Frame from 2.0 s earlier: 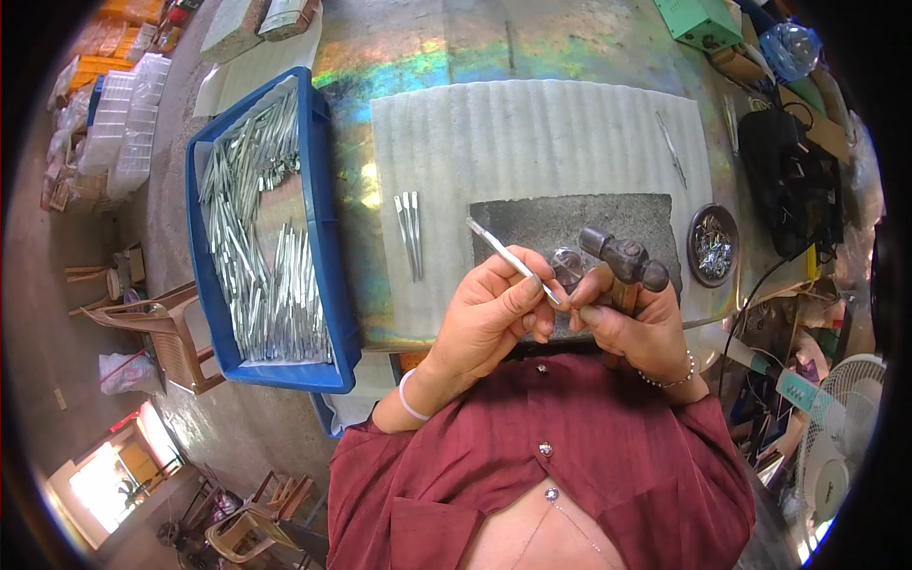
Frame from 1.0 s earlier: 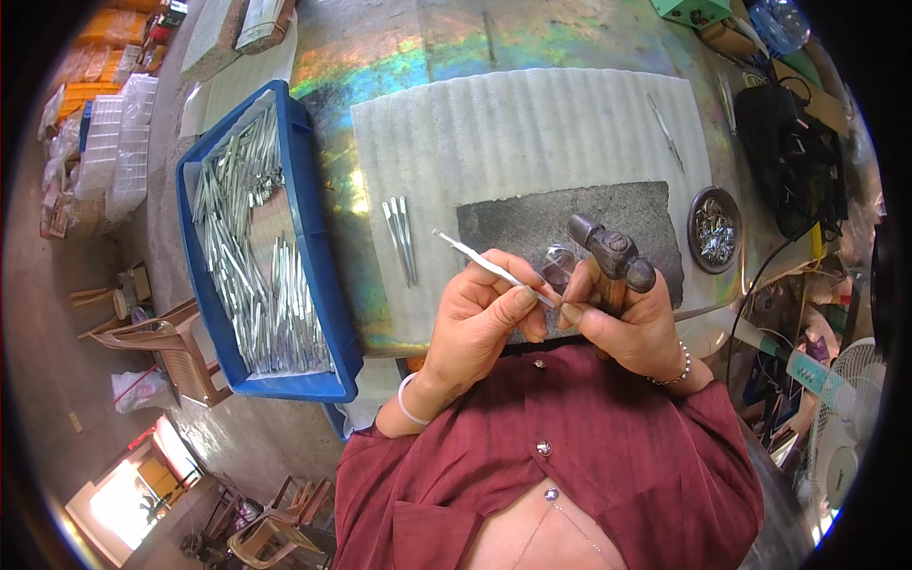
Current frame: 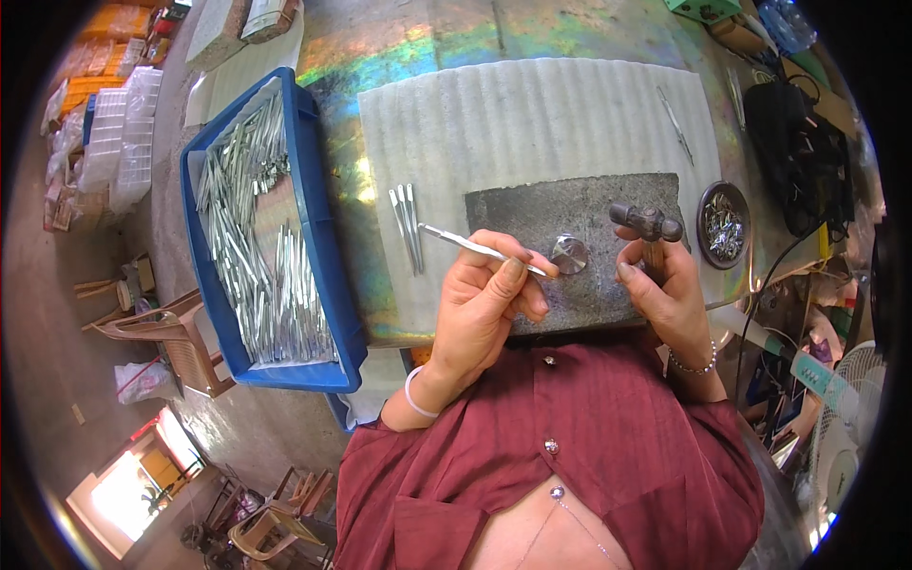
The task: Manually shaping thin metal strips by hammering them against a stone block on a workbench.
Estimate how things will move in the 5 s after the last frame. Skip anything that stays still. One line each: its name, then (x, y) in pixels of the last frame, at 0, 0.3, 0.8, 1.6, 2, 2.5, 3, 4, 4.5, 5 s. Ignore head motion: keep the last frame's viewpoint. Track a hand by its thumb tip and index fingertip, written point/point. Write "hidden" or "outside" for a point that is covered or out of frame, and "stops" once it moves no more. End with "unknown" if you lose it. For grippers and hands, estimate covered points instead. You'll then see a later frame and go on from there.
ball-peen hammer with wooden handle: (648, 232) (650, 241) (647, 246) (644, 248) (643, 246) (643, 245) (643, 246) (647, 336) (704, 282) (661, 344)
thin tapered metal strip: (482, 249) (491, 242) (509, 256) (516, 262) (517, 260) (517, 259) (517, 258) (577, 280) (599, 289) (596, 281)
left hand: (511, 260)/(519, 256) (538, 258)/(541, 248) (552, 263)/(557, 258) (553, 263)/(559, 259) (553, 263)/(560, 257) (552, 264)/(558, 256) (551, 265)/(557, 257) (559, 287)/(578, 268) (563, 282)/(583, 268) (568, 277)/(581, 268)
right hand: (625, 270)/(624, 232) (624, 275)/(620, 245) (625, 280)/(617, 250) (626, 280)/(616, 251) (626, 279)/(614, 243) (626, 280)/(614, 243) (625, 280)/(614, 244) (614, 331)/(617, 304) (685, 333)/(683, 265) (688, 359)/(685, 311)

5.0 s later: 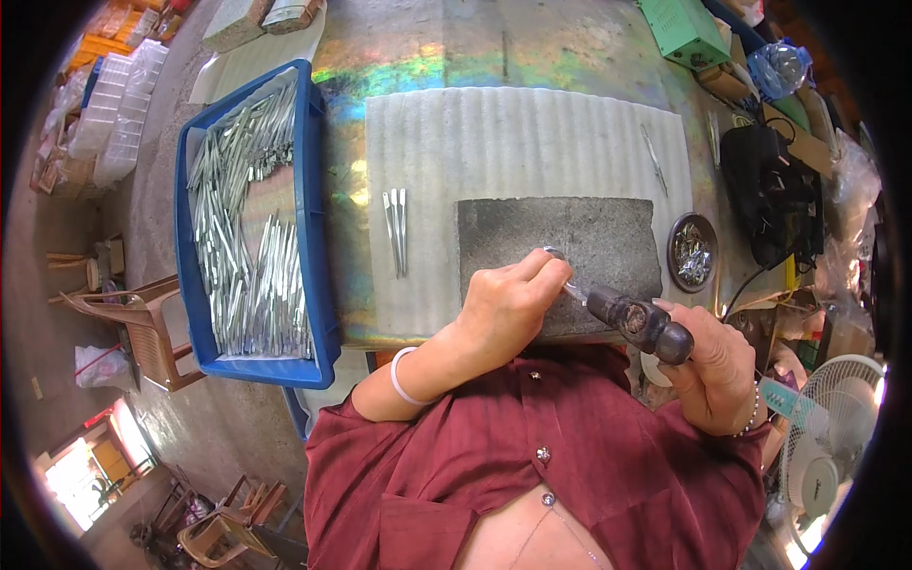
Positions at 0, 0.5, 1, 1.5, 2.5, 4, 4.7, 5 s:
ball-peen hammer with wooden handle: (641, 325) (671, 350) (649, 349) (634, 248) (583, 228) stops
thin tapered metal strip: (573, 291) (569, 290) (569, 292) (474, 227) (525, 230) (562, 284) (549, 312) (548, 311)
thin metal strip with pointed tip: (654, 158) (654, 158) (654, 158) (654, 158) (660, 162) (579, 272) (556, 304) (556, 311)
left hand: (547, 287)/(560, 277) (544, 289)/(558, 279) (537, 285)/(560, 279) (502, 249)/(527, 256) (545, 255)/(547, 237) (555, 303)/(551, 283) (560, 289)/(553, 289) (566, 275)/(552, 283)
right hand: (660, 357)/(659, 305) (684, 396)/(700, 344) (712, 398)/(724, 361) (650, 287)/(648, 240) (660, 145)/(661, 125) (565, 285)/(569, 263) (563, 241)/(574, 258) (559, 228)/(574, 253)

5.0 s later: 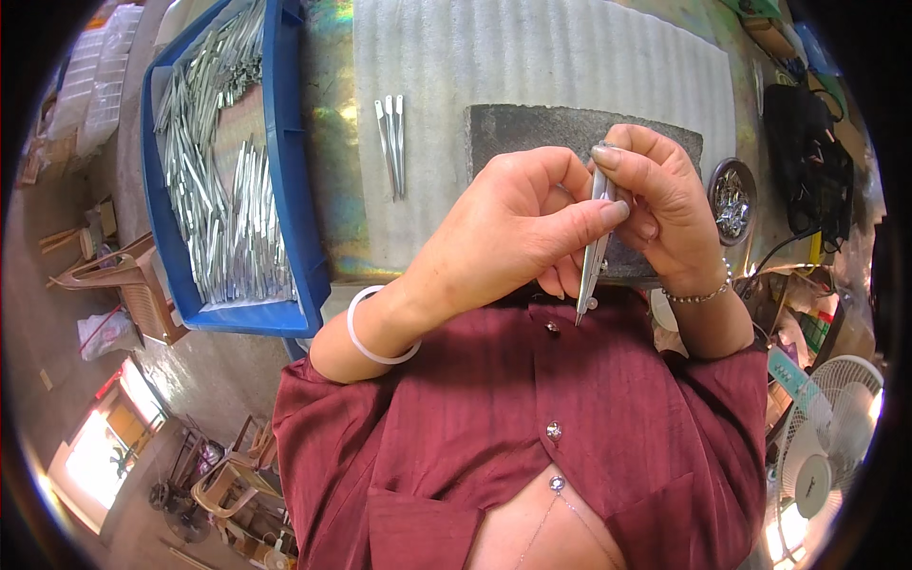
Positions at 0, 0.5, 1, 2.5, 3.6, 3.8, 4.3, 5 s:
ball-peen hammer with wooden handle: (635, 153) (635, 153) (635, 153) (635, 153) (635, 153) (635, 153) (635, 153) (642, 171)
thin tapered metal strip: (590, 254) (606, 269) (610, 246) (581, 261) (536, 252) (536, 250) (535, 248) (392, 112)
thin metal strip with pointed tip: (598, 254) (614, 269) (616, 247) (715, 97) stops
left hand: (616, 210)/(595, 217) (645, 234)/(615, 240) (652, 211)/(620, 223) (575, 287)/(570, 263) (534, 275)/(555, 230) (535, 269)/(559, 224) (528, 259)/(545, 229) (406, 131)/(389, 116)
right hand: (608, 148)/(624, 182) (642, 175)/(645, 206) (639, 162)/(644, 191) (582, 229)/(572, 229) (525, 213)/(509, 220) (524, 205)/(510, 216) (532, 201)/(515, 208) (658, 185)/(655, 144)

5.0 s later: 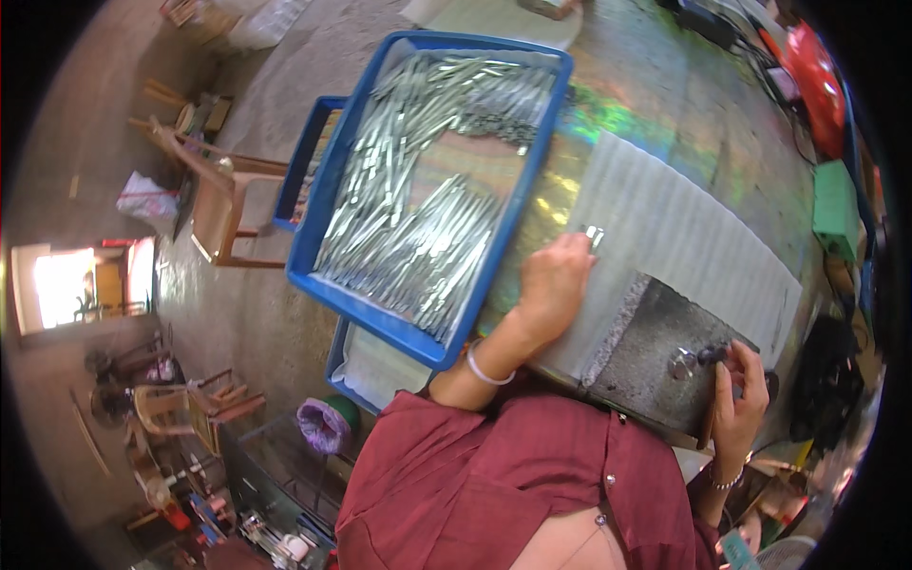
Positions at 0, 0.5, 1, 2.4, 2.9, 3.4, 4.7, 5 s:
ball-peen hammer with wooden handle: (720, 361) (716, 363) (740, 389) (785, 411) (735, 388) (726, 380) (693, 367) (727, 366)
thin tapered metal strip: hidden hidden hidden (634, 354) (666, 337) (664, 341) (647, 316) (656, 326)
left hand: (592, 258)/(587, 239) (454, 229)/(441, 212) (382, 182)/(371, 188) (640, 365)/(649, 360) (674, 361)/(680, 359) (671, 364)/(676, 365) (662, 344)/(664, 340) (673, 361)/(679, 357)
right hand: (724, 373)/(734, 346) (720, 386)/(739, 358) (730, 398)/(744, 380) (771, 406)/(772, 405) (698, 414)/(705, 399) (681, 401)/(694, 379) (676, 381)/(698, 350) (701, 390)/(714, 364)

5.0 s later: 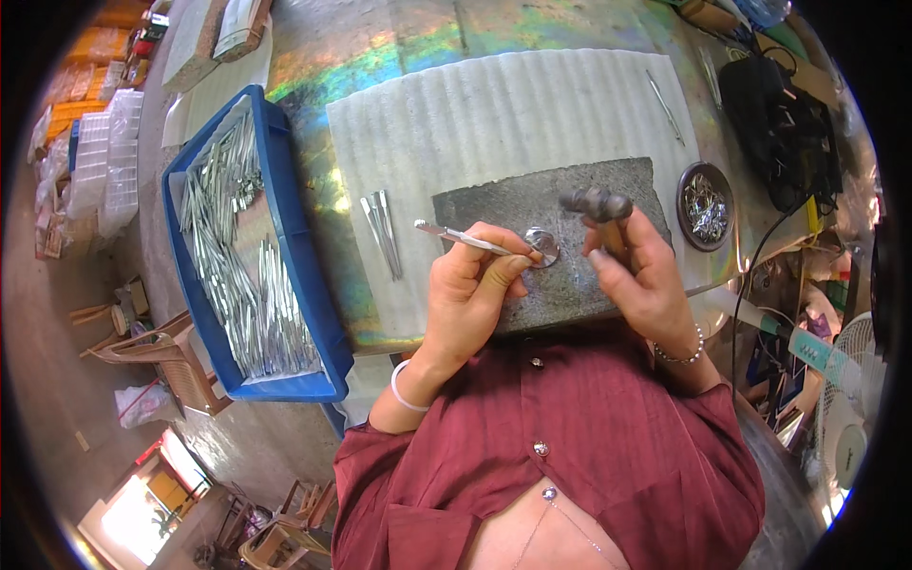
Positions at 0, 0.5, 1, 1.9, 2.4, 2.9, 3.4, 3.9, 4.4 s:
ball-peen hammer with wooden handle: (601, 215) (615, 227) (611, 228) (569, 357) (645, 284) (650, 329) (752, 534) (626, 334) (599, 200)
thin tapered metal strip: (470, 241) (483, 258) (485, 257) (561, 287) (569, 283) (568, 280) (577, 282) (564, 285) (444, 237)
left hand: (523, 258)/(526, 250) (528, 259)/(531, 255) (529, 258)/(531, 252) (554, 289)/(555, 263) (542, 277)/(551, 265) (543, 274)/(551, 263) (547, 275)/(562, 269) (533, 270)/(548, 260) (464, 241)/(499, 252)
right hand: (591, 261)/(589, 221) (606, 265)/(595, 226) (602, 269)/(593, 228) (570, 341)/(577, 322) (662, 334)/(640, 265) (672, 357)/(662, 302) (718, 460)/(733, 427) (674, 363)/(659, 304) (634, 243)/(625, 198)

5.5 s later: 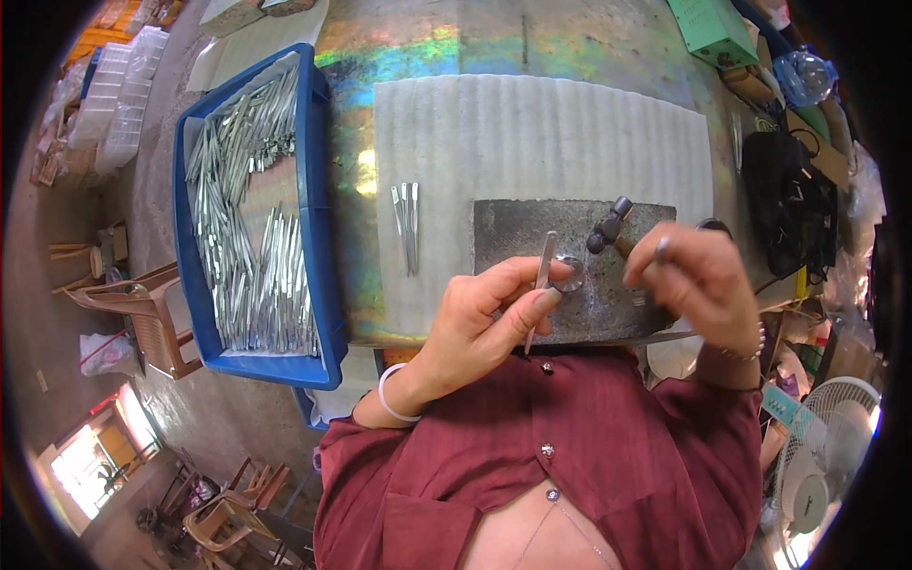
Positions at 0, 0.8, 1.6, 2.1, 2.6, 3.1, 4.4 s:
thin metal strip with pointed tip: (660, 252) (566, 297) (575, 294) (547, 335) (551, 338) (566, 353) (605, 338)
thin tapered metal strip: (542, 285) (553, 305) (565, 308) (549, 334) (550, 334) (565, 348) (597, 336)
left hand: (549, 304)/(555, 266) (552, 318)/(551, 302) (562, 323)/(560, 318) (561, 314)/(554, 315) (574, 305)/(562, 313) (581, 303)/(574, 330) (623, 289)/(604, 317)
right hand: (657, 260)/(643, 258) (564, 309)/(569, 291) (568, 306)/(578, 296) (561, 271)/(572, 284) (561, 252)/(573, 276) (585, 263)/(595, 288) (636, 257)/(633, 285)

